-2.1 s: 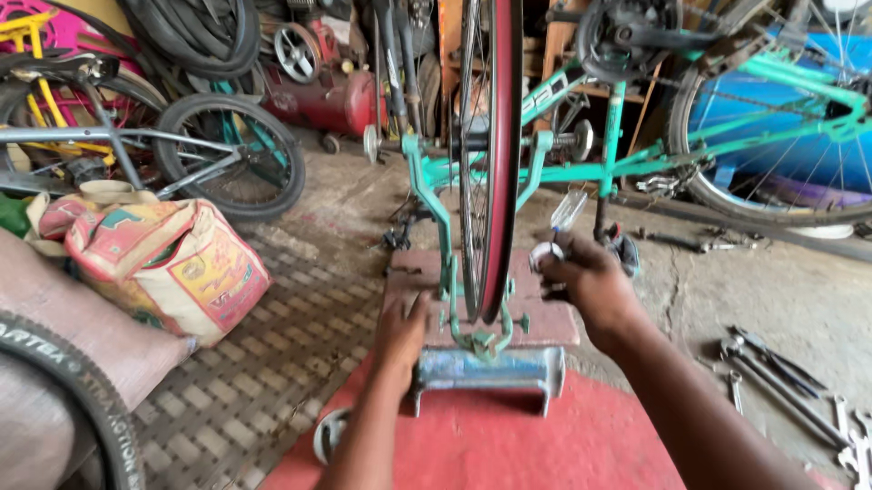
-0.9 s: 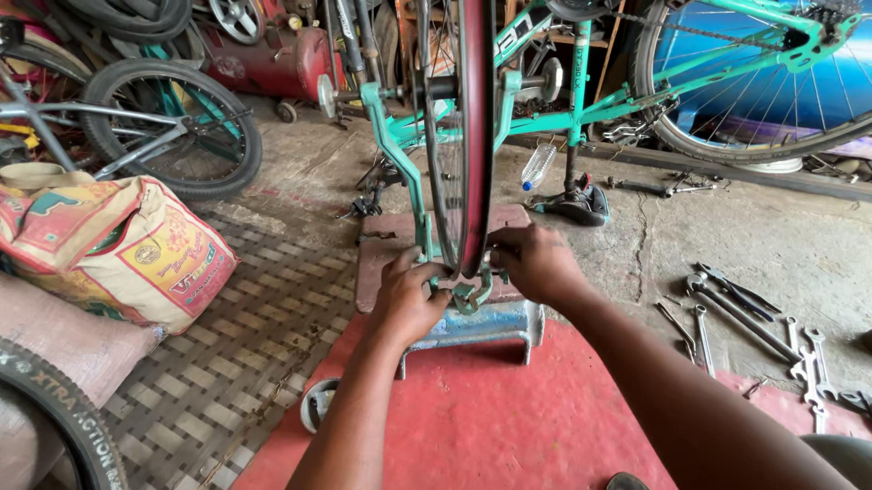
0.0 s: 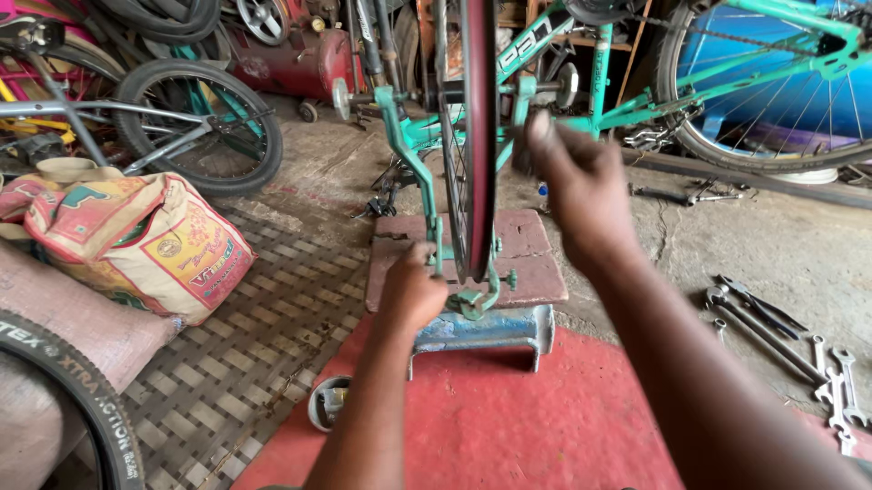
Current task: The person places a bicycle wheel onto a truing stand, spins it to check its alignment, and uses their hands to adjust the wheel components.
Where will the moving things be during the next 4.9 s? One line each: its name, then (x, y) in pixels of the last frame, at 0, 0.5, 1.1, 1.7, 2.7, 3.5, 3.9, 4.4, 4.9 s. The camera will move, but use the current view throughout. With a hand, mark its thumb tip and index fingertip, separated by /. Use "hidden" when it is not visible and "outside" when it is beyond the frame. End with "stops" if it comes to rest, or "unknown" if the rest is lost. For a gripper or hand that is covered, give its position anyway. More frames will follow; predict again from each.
bicycle wheel with red rim strip: (470, 106) (485, 99) (485, 99) (485, 99) (480, 101) (453, 87) (408, 91) (409, 77) (414, 60)
round metal spoke wrench: hidden hidden (556, 251) (557, 249) (555, 247) (514, 184) (433, 209) (429, 233) (445, 215)
left hand: (436, 277)/(434, 247) (434, 274)/(433, 261) (428, 262)/(429, 244) (428, 258)/(430, 243) (468, 280)/(462, 255) (487, 302)/(460, 264) (407, 314)/(383, 254) (387, 285)/(374, 255) (322, 180)/(326, 185)
right hand: (529, 132)/(514, 151) (516, 276)/(516, 262) (544, 255)/(538, 240) (541, 253)/(538, 233) (538, 249)/(535, 230) (521, 185)/(517, 166) (438, 213)/(426, 197) (435, 224)/(428, 221) (439, 212)/(433, 204)

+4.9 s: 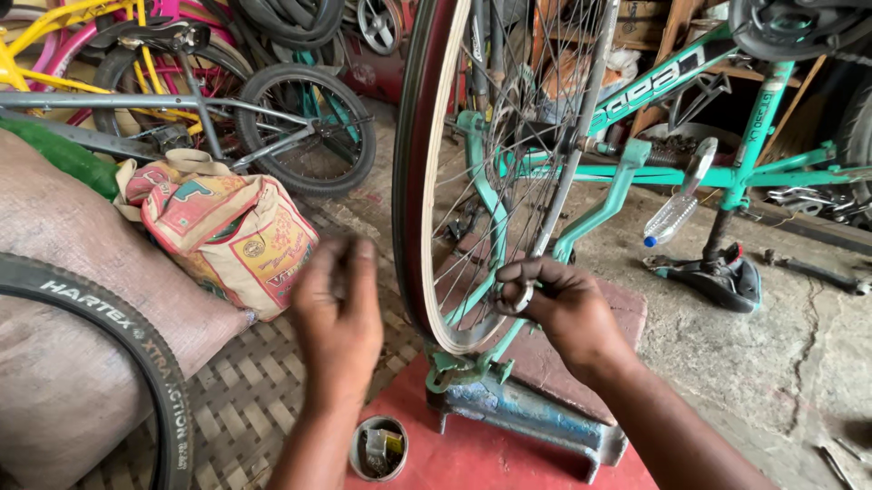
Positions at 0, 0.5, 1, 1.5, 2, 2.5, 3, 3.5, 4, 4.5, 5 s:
bicycle wheel with red rim strip: (501, 152) (501, 152) (501, 152) (501, 152) (501, 152) (501, 152) (480, 177) (474, 177) (478, 171) (479, 170) (478, 162)
round metal spoke wrench: (516, 294) (517, 287) (504, 303) (518, 281) (511, 290) (503, 314) (485, 317) (478, 314) (477, 314) (467, 313) (481, 310)
left hand: (377, 251)/(381, 254) (538, 314)/(508, 276) (484, 301)/(480, 276) (501, 299)/(500, 273) (490, 300)/(491, 276) (447, 353)/(428, 315) (460, 363)/(453, 346) (461, 359)/(456, 340) (458, 360)/(453, 344) (457, 361)/(454, 340) (461, 350)/(443, 339)
right hand: (509, 290)/(504, 278) (516, 283)/(520, 269) (527, 307)/(520, 276) (531, 289)/(525, 289) (533, 291)/(514, 265) (509, 313)/(503, 298) (488, 307)/(486, 305) (479, 317)/(487, 311) (483, 317)/(475, 300) (473, 314)/(493, 317) (484, 312)/(496, 306)

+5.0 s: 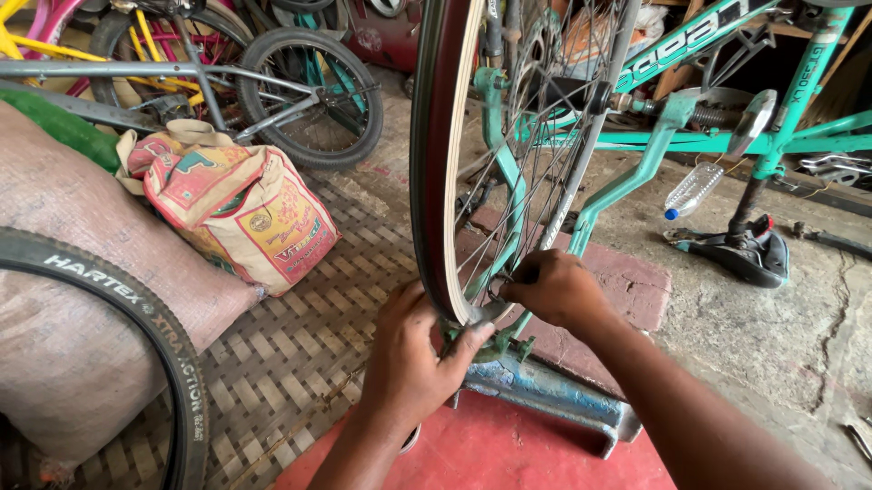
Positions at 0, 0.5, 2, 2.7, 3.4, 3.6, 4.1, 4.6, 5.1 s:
round metal spoke wrench: (500, 286) (499, 283) (486, 287) (479, 290) (520, 271) (497, 286) (485, 289) stops
right hand: (504, 289)/(516, 282) (510, 284)/(502, 270) (495, 294)/(482, 282) (483, 290)/(498, 281) (532, 267)/(526, 255) (513, 282)/(505, 270) (505, 284)/(494, 272) (498, 292)/(481, 270) (480, 278)/(481, 281)

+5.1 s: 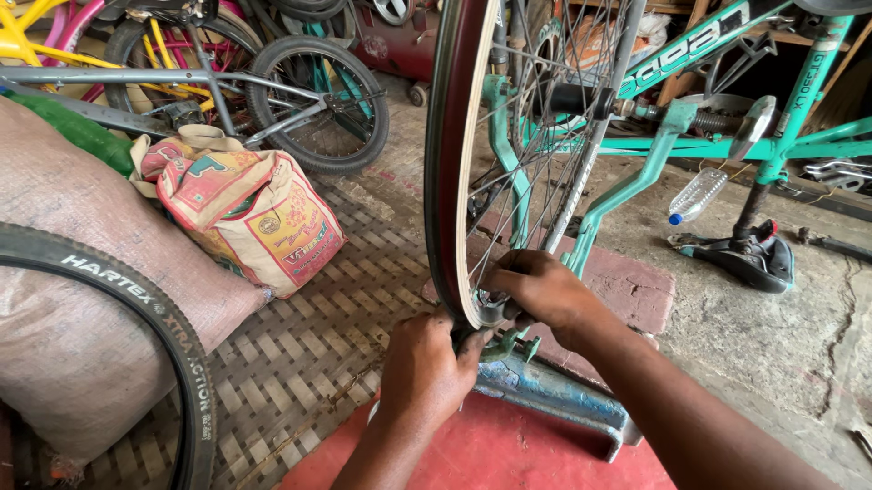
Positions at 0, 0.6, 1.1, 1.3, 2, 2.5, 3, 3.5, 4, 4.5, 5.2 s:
bicycle wheel with red rim strip: (529, 120) (527, 118) (529, 117) (530, 117) (527, 117) (525, 120) (527, 118) (528, 116) (534, 118) (549, 107) (591, 130)
round metal spoke wrench: (490, 295) (486, 290) (492, 288) (492, 288) (491, 287) (486, 291) (493, 287) (491, 295) (554, 249) (662, 319) (661, 316)
left hand: (487, 333)/(471, 328) (488, 328)/(470, 316) (488, 329)/(475, 316) (491, 326)/(477, 317) (489, 329)/(475, 312) (489, 328)/(475, 312) (488, 328)/(473, 314) (489, 328)/(473, 314) (500, 351)/(465, 297) (462, 309)/(499, 314) (501, 352)/(537, 353)
right hand: (486, 279)/(487, 283) (489, 278)/(508, 294) (499, 290)/(497, 274) (493, 277)/(513, 289) (493, 283)/(486, 276) (489, 283)/(497, 290) (505, 279)/(512, 274) (494, 283)/(492, 278) (542, 253)/(536, 237) (646, 330)/(639, 310) (647, 322)/(642, 298)

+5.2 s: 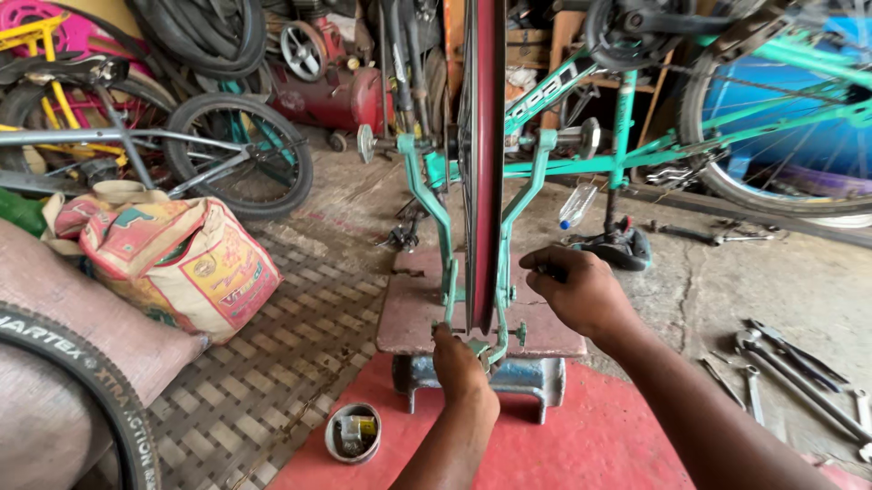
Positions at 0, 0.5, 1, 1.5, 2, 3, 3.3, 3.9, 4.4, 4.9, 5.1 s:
bicycle wheel with red rim strip: (480, 147) (504, 149) stops
left hand: (439, 326)/(467, 325) (429, 304)/(431, 332) (448, 308)/(445, 306) (451, 314)/(450, 305) (457, 331)/(464, 312) (458, 335)/(465, 322) (458, 334)/(467, 323) (460, 335)/(466, 323) (454, 332)/(459, 311) (456, 334)/(460, 315) (458, 335)/(463, 321)
right hand: (534, 275)/(530, 261) (552, 107)/(548, 133) (529, 330)/(528, 324) (551, 351)/(544, 330) (545, 348)/(537, 325) (541, 345)/(538, 327) (541, 340)/(537, 324) (537, 350)/(537, 330) (540, 344)/(539, 328) (537, 346)/(537, 331) (539, 339)/(538, 325)

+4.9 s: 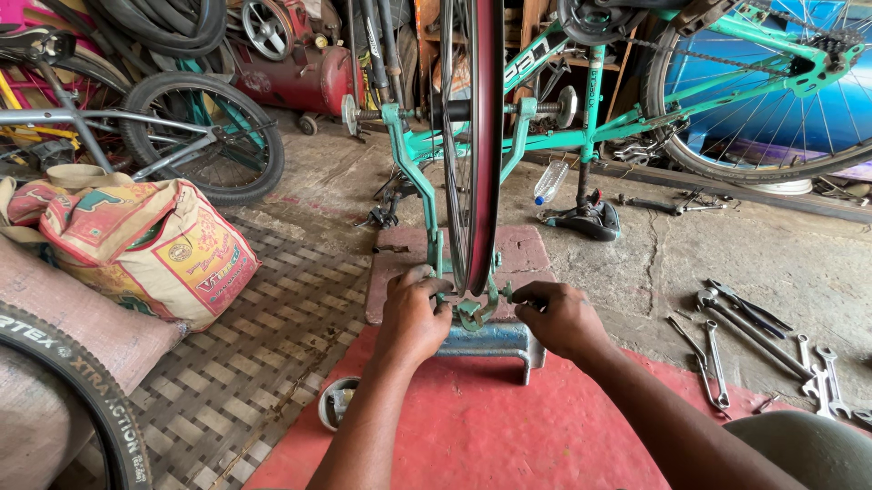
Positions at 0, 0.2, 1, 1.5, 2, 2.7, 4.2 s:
bicycle wheel with red rim strip: (473, 120) (473, 120) (466, 126) (435, 119) (420, 114) (423, 126) (433, 107)
round metal spoke wrench: hidden hidden (516, 240) (461, 253) (422, 245) (416, 246) (407, 259)
left hand: (442, 304)/(445, 286) (444, 305)/(448, 292) (494, 315)/(452, 278) (464, 316)/(426, 257) (413, 308)/(379, 256) (415, 291)/(379, 264) (408, 290)/(382, 261)
right hand: (520, 309)/(518, 296) (522, 302)/(519, 290) (511, 249)/(505, 231) (467, 255)/(462, 239) (429, 244)/(420, 232) (421, 241)/(415, 231) (417, 256)/(399, 249)

